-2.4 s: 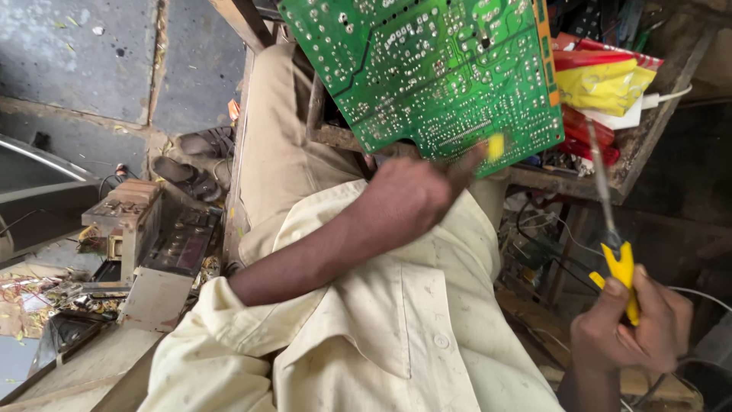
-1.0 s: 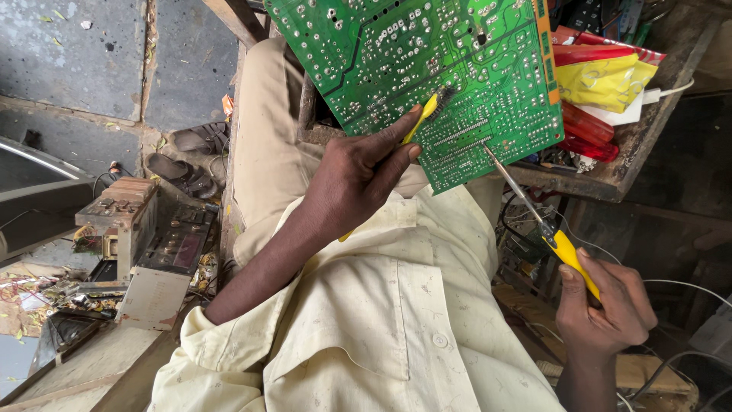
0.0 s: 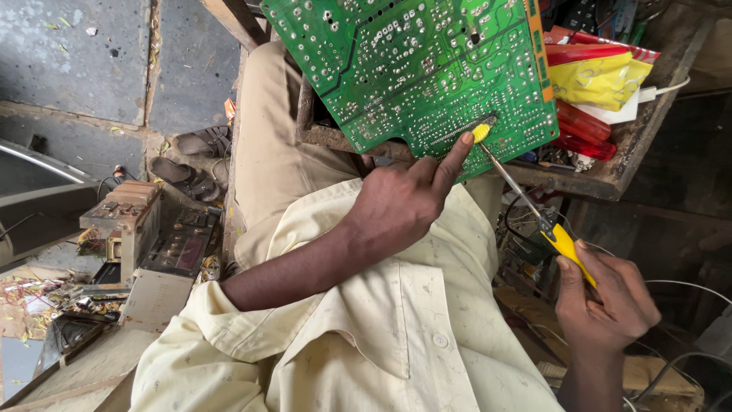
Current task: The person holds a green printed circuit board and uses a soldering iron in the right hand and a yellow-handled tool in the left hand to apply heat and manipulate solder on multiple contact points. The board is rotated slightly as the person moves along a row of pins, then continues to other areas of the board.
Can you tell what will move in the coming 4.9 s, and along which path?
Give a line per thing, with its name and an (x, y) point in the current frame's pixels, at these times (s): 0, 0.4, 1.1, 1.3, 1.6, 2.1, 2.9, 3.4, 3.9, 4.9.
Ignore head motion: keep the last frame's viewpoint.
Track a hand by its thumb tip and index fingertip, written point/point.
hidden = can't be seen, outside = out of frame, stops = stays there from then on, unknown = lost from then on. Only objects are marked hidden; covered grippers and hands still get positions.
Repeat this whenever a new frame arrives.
yellow-handled soldering iron: (555, 233) (672, 254) (555, 239) (552, 237) (552, 237) (554, 236) (547, 232) (622, 244) (558, 238) (549, 237)
yellow toothbrush: (478, 134) (473, 121) (418, 115) (416, 120) (418, 120) (442, 135) (476, 138) (491, 141) (418, 110) (466, 135)
left hand: (437, 183)/(463, 131) (444, 179)/(471, 136) (402, 156)/(405, 111) (404, 159)/(406, 114) (406, 161)/(408, 113) (428, 177)/(434, 127) (429, 189)/(458, 134) (458, 192)/(486, 153) (405, 151)/(406, 104) (448, 182)/(452, 129)
right hand: (564, 255)/(582, 244) (661, 283)/(683, 274) (566, 261)/(584, 253) (563, 261)/(582, 253) (562, 260)/(580, 252) (562, 257)/(580, 249) (559, 255)/(572, 247) (627, 279)/(643, 269) (568, 262)/(586, 254) (557, 258)/(574, 248)

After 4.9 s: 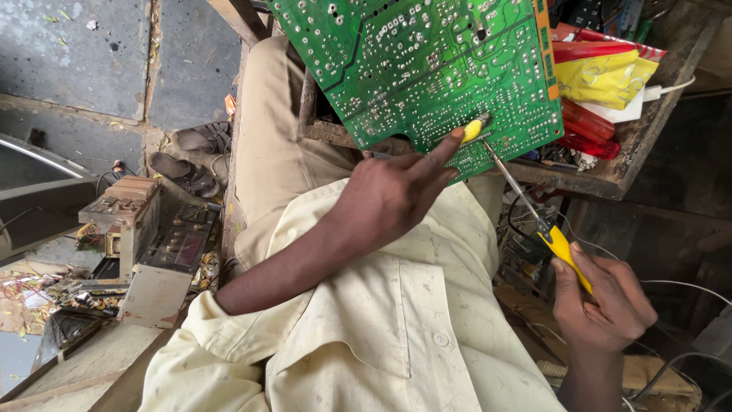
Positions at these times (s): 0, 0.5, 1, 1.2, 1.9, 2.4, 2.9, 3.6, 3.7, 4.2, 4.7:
yellow-handled soldering iron: (550, 236) (665, 255) (582, 238) (561, 240) (551, 239) (547, 240) (546, 235) (556, 242) (552, 242) (551, 239) (557, 235)
yellow toothbrush: (469, 133) (489, 142) (489, 174) (437, 105) (430, 114) (440, 118) (488, 131) (428, 96) (413, 95) (417, 100) (432, 112)
left hand: (450, 180)/(455, 127) (454, 194)/(468, 168) (469, 206)/(484, 176) (422, 154)/(425, 104) (418, 160)/(422, 107) (424, 165)/(430, 110) (442, 178)/(473, 126) (413, 152)/(415, 103) (402, 148)/(400, 94) (406, 151)/(405, 95) (419, 159)/(422, 105)
right hand: (558, 257)/(575, 247) (648, 285)/(671, 273) (592, 265)/(606, 254) (572, 263)/(589, 257) (557, 261)/(576, 255) (556, 262)/(574, 256) (556, 260)/(574, 253) (565, 266)/(583, 260) (559, 264)/(577, 259) (558, 262)/(576, 257) (566, 260)/(585, 248)

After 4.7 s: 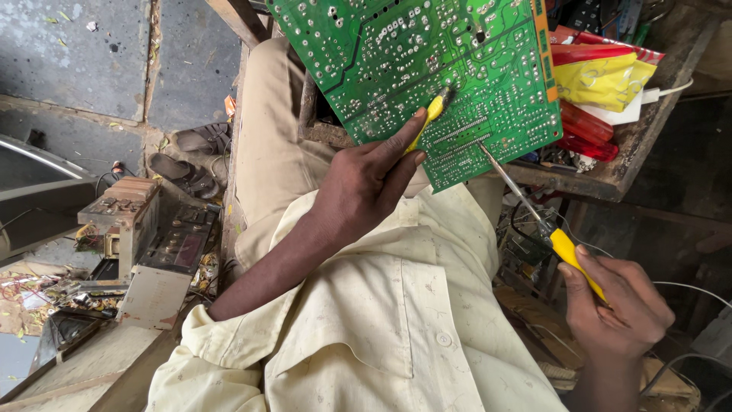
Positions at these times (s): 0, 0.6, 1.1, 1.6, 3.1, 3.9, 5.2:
yellow-handled soldering iron: (556, 237) (553, 233) (544, 230) (622, 245) (549, 240) (543, 246) (545, 231)
yellow toothbrush: (431, 113) (469, 127) (482, 135) (495, 133) (431, 112) (441, 118) (476, 135)
left hand: (419, 161)/(422, 106) (445, 179)/(455, 126) (434, 186)/(467, 134) (455, 188)/(480, 151) (418, 162)/(421, 103) (425, 170)/(431, 113) (428, 181)/(459, 133)
right hand: (565, 262)/(584, 250) (558, 254)/(577, 244) (552, 254)/(566, 246) (625, 282)/(640, 274) (557, 262)/(575, 257) (553, 272)/(570, 262) (555, 252)/(570, 241)

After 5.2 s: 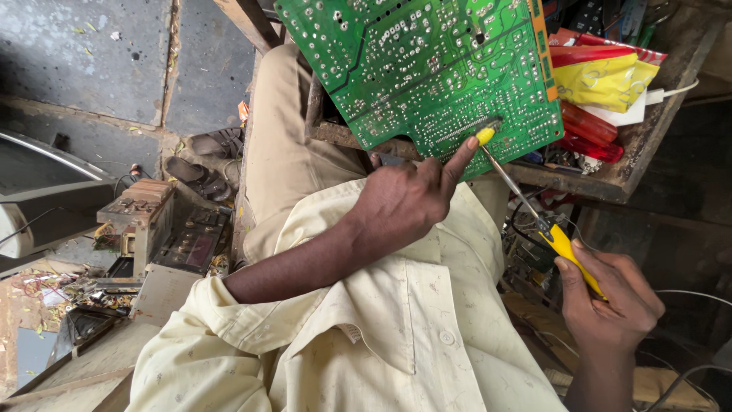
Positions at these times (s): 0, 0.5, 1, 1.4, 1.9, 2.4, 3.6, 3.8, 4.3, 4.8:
yellow-handled soldering iron: (552, 235) (657, 250) (564, 240) (560, 242) stops
yellow toothbrush: (482, 137) (490, 194) (427, 89) (425, 102) (426, 105) (428, 108) (431, 106) (432, 107) stops
left hand: (433, 183)/(464, 135) (463, 181)/(491, 147) (410, 141)/(416, 88) (409, 149)/(416, 97) (411, 153)/(415, 101) (413, 157)/(417, 102) (416, 155)/(421, 100) (418, 156)/(422, 102) stops
right hand: (562, 256)/(578, 245) (663, 280)/(674, 273) (578, 266)/(595, 258) (570, 266)/(589, 259) (570, 268)/(589, 260) stops

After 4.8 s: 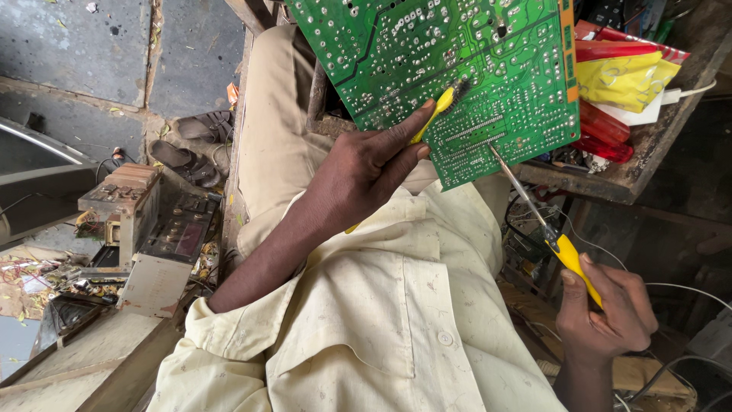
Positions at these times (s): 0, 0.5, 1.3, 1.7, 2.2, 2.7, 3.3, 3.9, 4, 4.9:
yellow-handled soldering iron: (558, 243) (563, 242) (555, 230) (689, 254) (572, 237) (556, 239) (550, 247) (544, 240) (543, 237) (600, 243)
yellow toothbrush: (441, 104) (445, 106) (486, 131) (484, 115) (460, 89) (433, 96) (449, 112) (476, 126) (480, 125) (487, 142)
left hand: (422, 156)/(429, 98) (425, 158)/(431, 100) (435, 179)/(470, 131) (458, 168)/(480, 120) (437, 154)/(450, 125) (418, 144)/(422, 93) (432, 160)/(438, 105) (450, 180)/(462, 126) (446, 176)/(467, 127) (454, 193)/(472, 158)
right hand: (565, 265)/(585, 261) (573, 263)/(592, 254) (567, 252)/(582, 244) (682, 287)/(702, 276) (586, 267)/(599, 256) (564, 260)/(584, 253) (558, 271)/(576, 260) (549, 263)/(570, 253) (550, 261)/(568, 252) (604, 273)/(617, 264)

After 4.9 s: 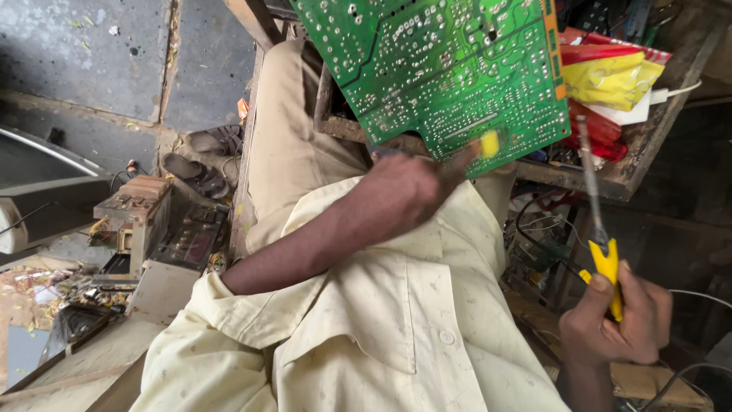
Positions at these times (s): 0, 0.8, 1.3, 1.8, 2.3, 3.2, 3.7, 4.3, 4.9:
yellow-handled soldering iron: (602, 245) (551, 244) (559, 241) (558, 237) (669, 263) (558, 243) (555, 244) (552, 240) (661, 250)
yellow toothbrush: (486, 145) (436, 114) (445, 118) (477, 135) (480, 188) (423, 99) (428, 105) (482, 132) (479, 122)
left hand: (455, 196)/(472, 161) (420, 160)/(427, 108) (428, 163)/(434, 111) (445, 188)/(463, 135) (441, 194)/(471, 150) (411, 152)/(411, 96) (413, 156)/(417, 99) (436, 185)/(464, 134) (451, 184)/(471, 152)
right hand: (607, 275)/(620, 266) (560, 267)/(579, 260) (570, 267)/(590, 254) (569, 261)/(586, 249) (661, 281)/(666, 275) (566, 265)/(586, 258) (562, 263)/(581, 257) (558, 260)/(576, 251) (649, 275)/(667, 268)

